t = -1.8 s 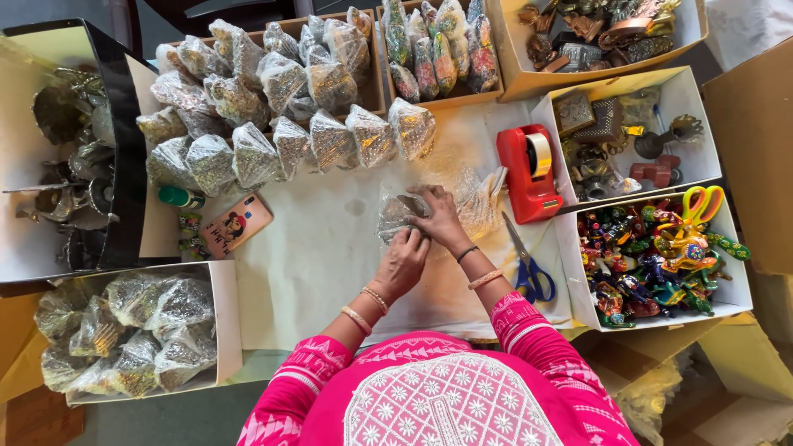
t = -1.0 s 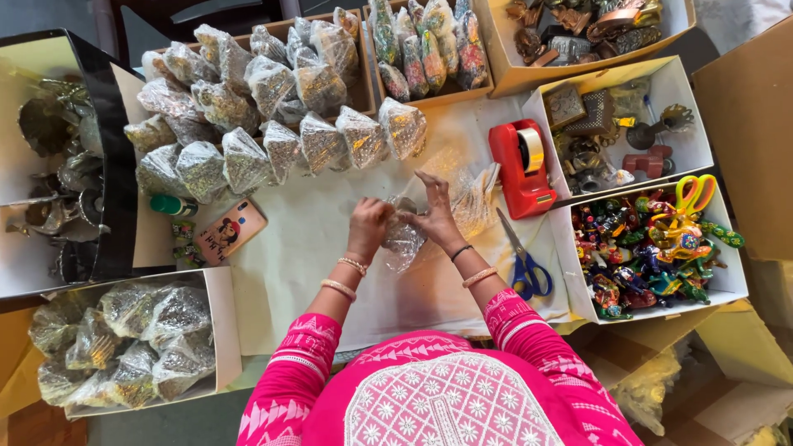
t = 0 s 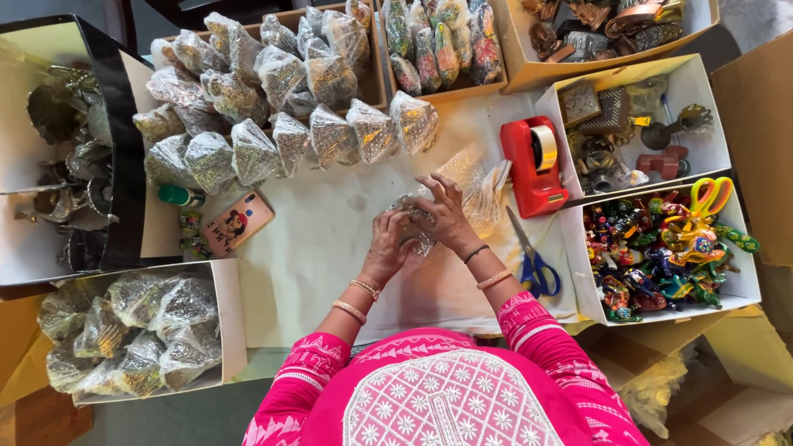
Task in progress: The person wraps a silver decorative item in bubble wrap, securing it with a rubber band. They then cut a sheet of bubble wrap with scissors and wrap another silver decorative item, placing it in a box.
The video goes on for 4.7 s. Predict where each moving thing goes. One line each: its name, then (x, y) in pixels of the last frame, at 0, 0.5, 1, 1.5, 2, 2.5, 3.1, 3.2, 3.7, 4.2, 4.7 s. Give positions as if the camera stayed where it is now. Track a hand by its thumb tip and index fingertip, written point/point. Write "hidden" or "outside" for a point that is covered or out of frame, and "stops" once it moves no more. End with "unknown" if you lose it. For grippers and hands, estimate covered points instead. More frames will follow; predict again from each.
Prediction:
clear bubble wrap sheet: (436, 201) (434, 210) (437, 206) (435, 206) (452, 205) (449, 210) (450, 211) (450, 210) (450, 214) (448, 217) (445, 218)
left hand: (416, 241)/(409, 213) (411, 239)/(408, 211) (407, 234)/(387, 201) (388, 264)/(383, 257) (407, 212)/(402, 211) (368, 206)/(372, 198) (400, 226)/(398, 218) (398, 225)/(398, 208) (403, 229)/(408, 211) (403, 232)/(407, 217) (411, 224)/(407, 213)
right hand: (412, 217)/(407, 202) (418, 239)/(413, 219) (407, 248)/(401, 210) (405, 240)/(402, 202) (409, 237)/(407, 207) (406, 226)/(407, 210) (408, 229)/(413, 218) (410, 229)/(412, 214) (413, 223)/(420, 218) (412, 221)/(423, 200) (410, 214)/(415, 196)

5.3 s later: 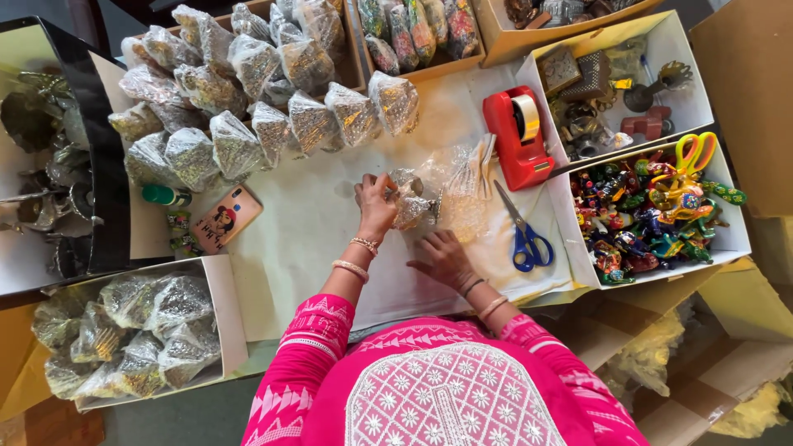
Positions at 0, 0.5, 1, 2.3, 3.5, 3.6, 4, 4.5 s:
clear bubble wrap sheet: (436, 198) (436, 191) (433, 186) (411, 199) (404, 203) (405, 205) (401, 201) (396, 212)
left hand: (394, 197)/(394, 188) (395, 192)/(389, 184) (397, 196)/(392, 187) (375, 227)/(356, 208) (360, 228)/(365, 225) (359, 227)/(362, 225) (357, 226)/(358, 223) (346, 213)/(341, 204)
right hand: (410, 262)/(417, 244) (408, 239)/(409, 232) (415, 201)/(417, 199) (411, 224)/(405, 184) (428, 200)/(407, 189) (425, 199)/(406, 181) (439, 197)/(423, 175) (435, 206)/(429, 184)

